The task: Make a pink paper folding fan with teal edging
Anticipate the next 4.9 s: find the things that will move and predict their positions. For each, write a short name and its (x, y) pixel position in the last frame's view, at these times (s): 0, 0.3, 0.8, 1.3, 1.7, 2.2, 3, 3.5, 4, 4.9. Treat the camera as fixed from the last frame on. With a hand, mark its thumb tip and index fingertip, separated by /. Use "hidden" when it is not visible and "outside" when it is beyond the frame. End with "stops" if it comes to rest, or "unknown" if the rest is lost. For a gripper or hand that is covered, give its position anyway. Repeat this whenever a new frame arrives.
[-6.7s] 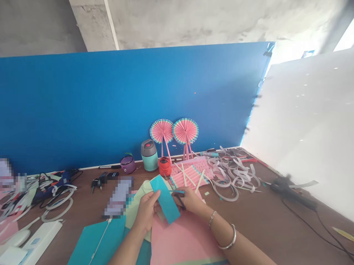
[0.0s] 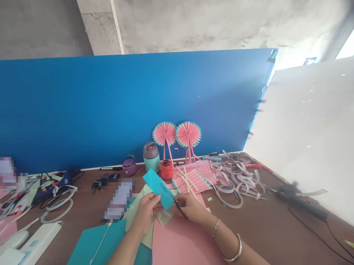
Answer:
teal paper rectangle: (159, 189) (159, 189) (159, 190) (160, 192) (161, 196) (164, 199) (164, 199) (167, 203) (168, 203) (169, 205)
left hand: (163, 194)/(166, 198) (163, 194)/(165, 199) (163, 194)/(166, 198) (156, 189)/(158, 193) (160, 191)/(161, 199) (162, 193)/(165, 200) (162, 193)/(164, 201) (165, 195)/(167, 203) (166, 195)/(166, 205) (167, 196)/(169, 204)

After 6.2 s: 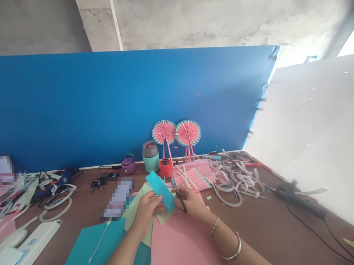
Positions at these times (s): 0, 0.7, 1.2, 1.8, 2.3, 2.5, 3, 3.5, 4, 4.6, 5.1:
teal paper rectangle: (161, 191) (148, 182) (151, 185) (155, 189) (155, 188) (152, 187) (151, 186) (152, 187) (151, 188) (156, 191) (156, 191)
black-handled scissors: (179, 194) (176, 201) (175, 202) stops
left hand: (165, 195)/(161, 199) (154, 187)/(151, 189) (155, 188)/(152, 189) (155, 187)/(153, 183) (154, 187)/(154, 189) (154, 186)/(154, 192) (153, 187)/(153, 193) (153, 188)/(152, 193) (150, 185)/(151, 188) (156, 188)/(158, 192) (157, 188)/(159, 193)
right hand: (173, 202)/(172, 194) (172, 208)/(171, 204) (172, 211)/(170, 206) (173, 212)/(170, 206) (173, 211)/(171, 207) (173, 211)/(171, 207) (174, 210)/(171, 209) (175, 211)/(171, 209) (178, 210)/(171, 211) (174, 211)/(169, 210) (174, 211)/(169, 211)

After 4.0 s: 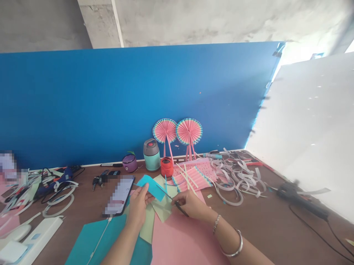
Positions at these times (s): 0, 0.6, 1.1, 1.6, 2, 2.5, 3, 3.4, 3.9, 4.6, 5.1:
teal paper rectangle: (152, 186) (156, 189) (157, 189) (157, 189) (159, 192) (161, 194) (161, 194) (164, 197) (164, 197) (165, 200) (168, 202)
left hand: (151, 184)/(152, 186) (157, 187)/(159, 191) (157, 186)/(159, 191) (157, 186)/(159, 191) (157, 187)/(158, 190) (160, 188)/(162, 193) stops

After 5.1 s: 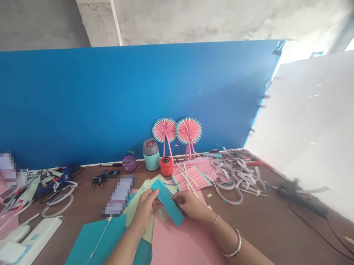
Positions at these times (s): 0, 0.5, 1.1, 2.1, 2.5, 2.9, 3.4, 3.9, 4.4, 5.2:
teal paper rectangle: (168, 202) (168, 202) (169, 206) (154, 185) (147, 182) stops
left hand: (162, 188)/(163, 193) (163, 189)/(162, 195) (164, 190)/(163, 196) (158, 186)/(156, 192) (151, 183)/(150, 188) (151, 183)/(152, 187) stops
right hand: (178, 209)/(170, 207) (177, 209)/(169, 206) (176, 208)/(171, 206) (172, 201)/(171, 195) (172, 207)/(169, 202) stops

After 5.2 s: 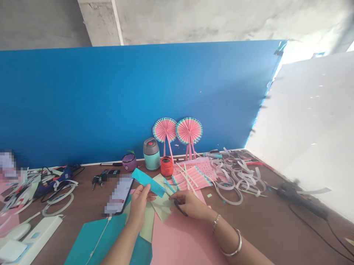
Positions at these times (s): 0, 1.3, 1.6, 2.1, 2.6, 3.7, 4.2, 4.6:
teal paper rectangle: (149, 183) (149, 183) (149, 182) (150, 183) (155, 186) (156, 187) (158, 190) (159, 190)
left hand: (152, 184)/(153, 186) (153, 184)/(152, 188) (153, 184)/(152, 188) (154, 185)/(153, 189) (159, 187)/(158, 193) (156, 185)/(156, 191) (158, 187)/(157, 193) (159, 187)/(158, 193)
right hand: (174, 209)/(169, 204) (177, 208)/(171, 208) (179, 207)/(171, 208) (176, 209)/(170, 208) (174, 209)/(170, 208) (178, 208)/(171, 208) (176, 209)/(173, 210) (176, 208)/(174, 211)

